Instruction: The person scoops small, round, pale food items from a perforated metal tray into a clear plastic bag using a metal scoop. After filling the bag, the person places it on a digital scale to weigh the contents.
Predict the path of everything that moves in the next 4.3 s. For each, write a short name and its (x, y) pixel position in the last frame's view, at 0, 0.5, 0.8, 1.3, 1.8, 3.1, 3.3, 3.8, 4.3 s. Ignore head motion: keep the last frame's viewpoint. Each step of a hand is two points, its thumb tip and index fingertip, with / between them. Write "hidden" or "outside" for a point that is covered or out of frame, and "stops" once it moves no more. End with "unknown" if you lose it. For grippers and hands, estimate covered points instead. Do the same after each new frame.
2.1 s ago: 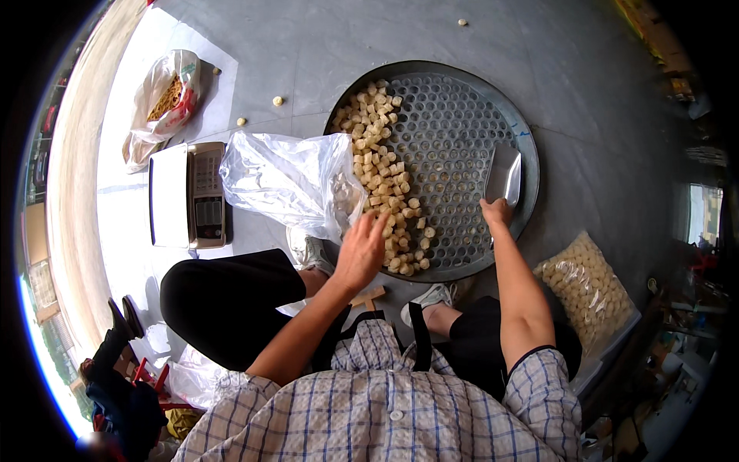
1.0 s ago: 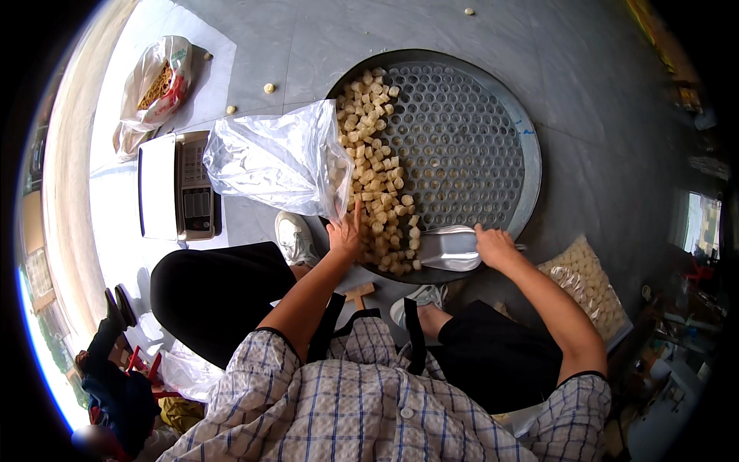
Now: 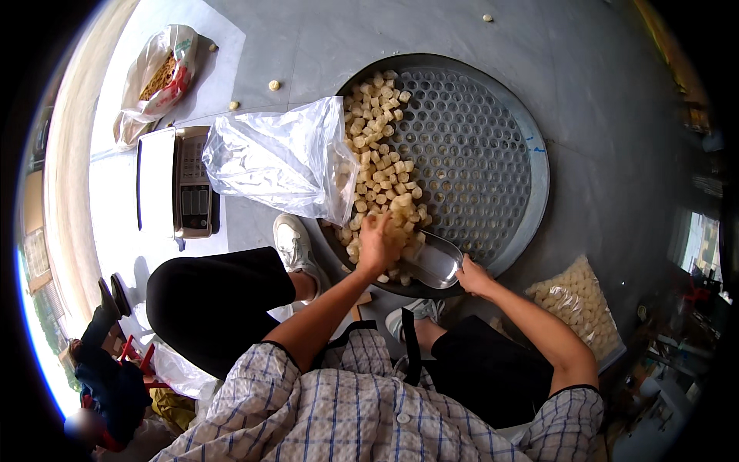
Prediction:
metal scoop: (436, 262) (453, 205) (464, 159) (387, 168) (399, 186) (374, 147) (452, 117) (422, 103) (395, 132)
clear plastic bag: (282, 159) (277, 143) (274, 153) (278, 170) (277, 171) (266, 165) (266, 161) (279, 171) (277, 167)
left hand: (399, 244)/(387, 210) (382, 155)/(365, 118) (371, 162)/(335, 146) (368, 176)/(343, 169) (419, 222)/(432, 184) (277, 200)/(266, 172) (319, 212)/(311, 174) (364, 225)/(343, 206) (368, 184)/(327, 174)
right hand: (458, 270)/(467, 259) (471, 219)/(482, 204) (480, 182)/(495, 166) (411, 196)/(422, 170) (435, 213)/(437, 194) (427, 183)/(424, 139) (470, 160)/(487, 135) (445, 136)/(457, 115) (427, 154)/(430, 124)

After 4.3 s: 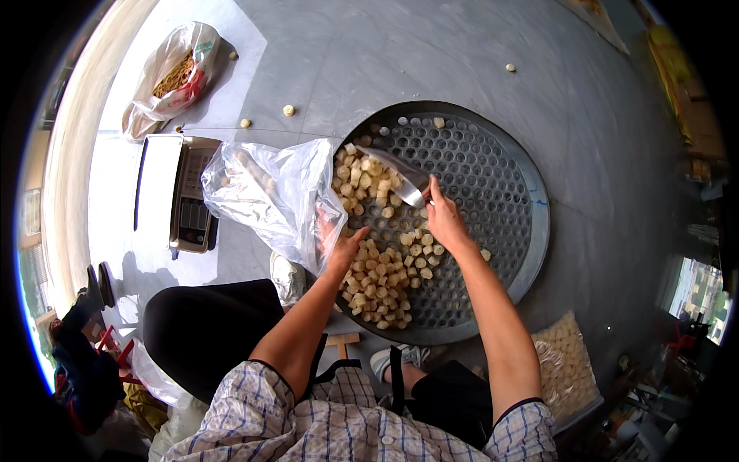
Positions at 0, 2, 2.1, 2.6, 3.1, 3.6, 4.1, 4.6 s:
metal scoop: (401, 180) (357, 216) (429, 222) (476, 308) (441, 313) (407, 279) (430, 280) (359, 245)
left hand: (368, 228)/(328, 213) (289, 234)/(270, 214) (324, 251)/(301, 227) (351, 310)/(352, 253) (353, 305)/(363, 255) (385, 297)/(398, 257) (341, 254)/(342, 214) (286, 229)/(281, 208)
right hand: (430, 206)/(437, 176) (405, 260)/(412, 212) (466, 266)/(477, 228) (508, 315)/(504, 305) (469, 327)/(464, 325) (432, 302)/(423, 292) (465, 306)/(460, 301) (394, 275)/(390, 263)

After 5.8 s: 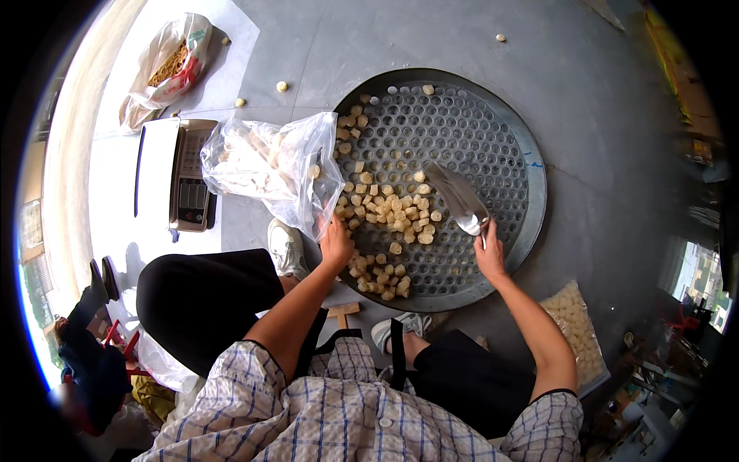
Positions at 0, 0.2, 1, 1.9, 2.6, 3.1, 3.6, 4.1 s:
metal scoop: (461, 202) (432, 214) (394, 244) (327, 183) (407, 192) (438, 208) (464, 257) (442, 288)
clear plastic bag: (277, 169) (278, 166) (277, 168) (266, 163) (279, 158) (265, 155) (276, 170) (276, 175)
left hand: (349, 242)/(330, 210) (348, 238)/(335, 196) (374, 256)/(356, 220) (289, 189)/(263, 153) (335, 223)/(335, 205) (268, 213)/(271, 210) (333, 240)/(336, 233) (356, 284)/(353, 235)
right hand: (478, 238)/(491, 215) (450, 247)/(462, 221) (417, 270)/(419, 250) (345, 207)/(347, 193) (445, 237)/(440, 214) (463, 241)/(460, 224) (499, 273)/(492, 260) (482, 292)/(473, 284)

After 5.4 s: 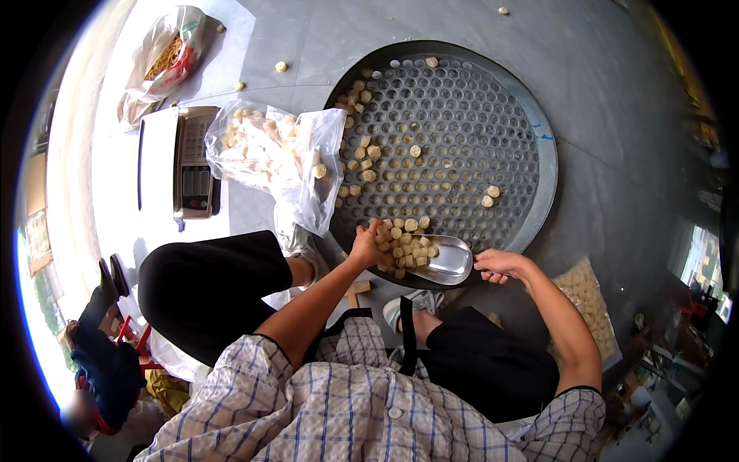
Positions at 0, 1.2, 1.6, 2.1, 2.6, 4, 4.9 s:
metal scoop: (441, 260) (338, 216) (260, 187) (447, 186) (472, 236) (542, 267) (534, 273)
left hand: (385, 264)/(381, 221) (336, 178)/(324, 149) (268, 181)/(244, 149) (309, 190)/(307, 156) (361, 237)/(357, 214) (315, 216)/(329, 219) (323, 213)/(313, 210)
right hand: (478, 267)/(476, 270) (408, 217)/(410, 225) (333, 190)/(345, 146) (492, 217)/(493, 194) (506, 262)/(500, 250) (513, 273)/(511, 276) (532, 217)/(545, 208)

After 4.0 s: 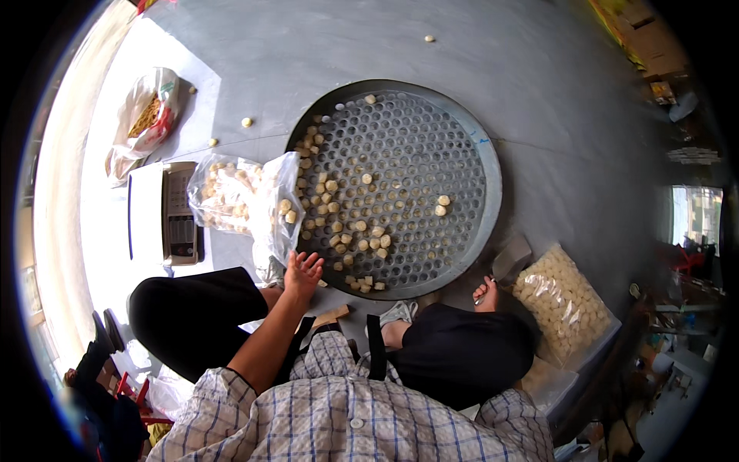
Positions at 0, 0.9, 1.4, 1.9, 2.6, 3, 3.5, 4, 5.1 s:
clear plastic bag: (247, 201) (252, 199) (248, 197) (196, 163) (180, 188) (177, 196) stops
round perforated metal tray: (393, 188) (397, 190) (384, 190) (384, 190) (384, 190) (399, 182) (395, 190) (398, 186) (433, 111)
left hand: (290, 249)/(304, 253) (296, 245)/(288, 246) (267, 237)/(280, 234) (126, 177)/(136, 167) (112, 231)/(121, 232) (155, 166)/(173, 173) (315, 257)/(311, 251) (308, 265)/(309, 256) (276, 221)/(273, 196)
right hand: (487, 277)/(486, 280) (494, 221)/(505, 210) (437, 192)/(442, 160) (319, 184)/(319, 143) (436, 179)/(438, 148) (506, 193)/(513, 170) (499, 203)/(514, 192) (512, 194)/(515, 195) (594, 224)/(594, 223)

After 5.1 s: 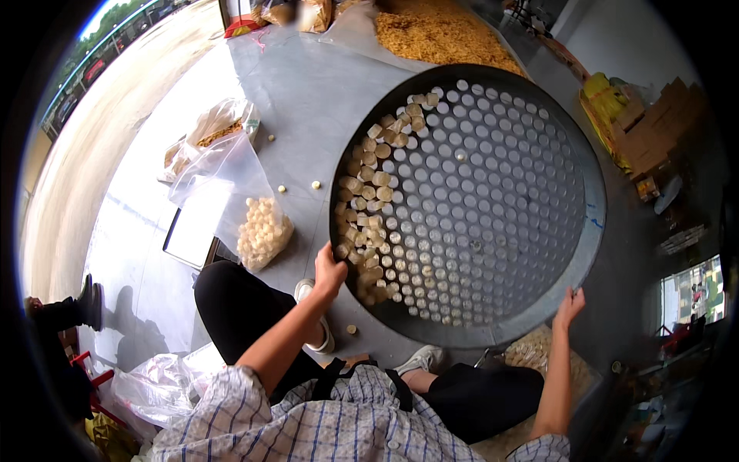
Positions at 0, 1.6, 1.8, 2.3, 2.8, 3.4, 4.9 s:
round perforated metal tray: (466, 206) (416, 265) stops
left hand: (342, 260)/(344, 241) (337, 313)/(335, 302) (335, 312)/(332, 300) (349, 295)/(352, 262) (340, 312)/(355, 274) (353, 311)/(370, 291) (381, 290)/(391, 255)
right hand: (572, 285)/(572, 284) (506, 279)/(511, 271) (501, 286)/(505, 275) (419, 320)/(429, 322) (395, 330)/(414, 330) (380, 318)/(389, 322) (404, 284)/(394, 274)

